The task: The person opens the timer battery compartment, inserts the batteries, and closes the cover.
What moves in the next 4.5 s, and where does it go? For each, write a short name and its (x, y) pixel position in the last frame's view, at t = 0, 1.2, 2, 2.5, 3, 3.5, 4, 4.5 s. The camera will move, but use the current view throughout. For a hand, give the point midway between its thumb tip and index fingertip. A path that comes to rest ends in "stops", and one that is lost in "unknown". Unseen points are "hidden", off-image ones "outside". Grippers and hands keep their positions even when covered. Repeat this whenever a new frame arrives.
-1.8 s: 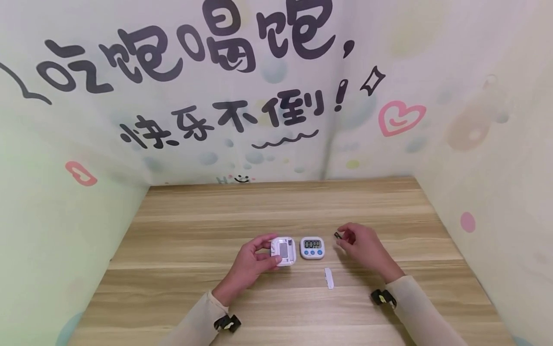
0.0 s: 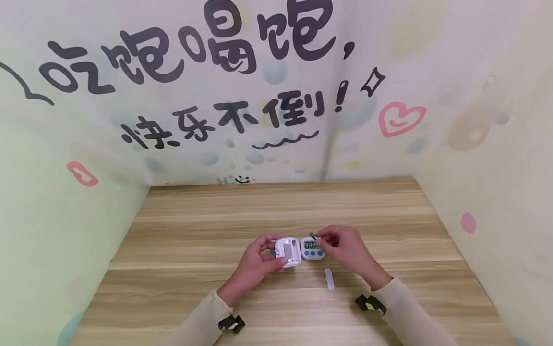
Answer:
small black battery: (313, 235) (297, 251) (301, 255) (302, 254) (291, 254) stops
right hand: (315, 241) (295, 255) (298, 256) (298, 255) (313, 259) (319, 271) (323, 280) (324, 275)

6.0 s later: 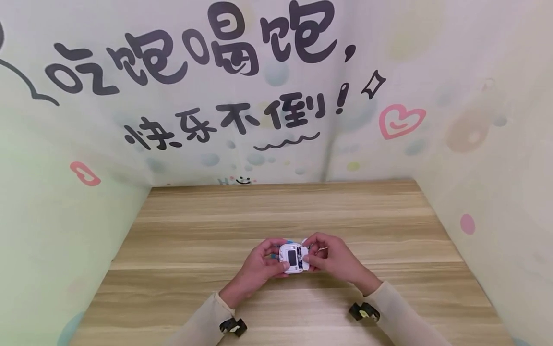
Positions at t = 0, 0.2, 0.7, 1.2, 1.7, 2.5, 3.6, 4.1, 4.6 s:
white digital timer: (291, 258) (292, 258) (294, 259) (296, 259) (292, 251) (289, 247) (260, 244) (253, 249) (252, 251)
left hand: (287, 254) (288, 255) (290, 255) (292, 255) (288, 249) (281, 247) (255, 244) (248, 249) (246, 251)
right hand: (302, 253) (301, 254) (301, 255) (302, 259) (299, 253) (292, 251) (264, 245) (256, 249) (256, 250)

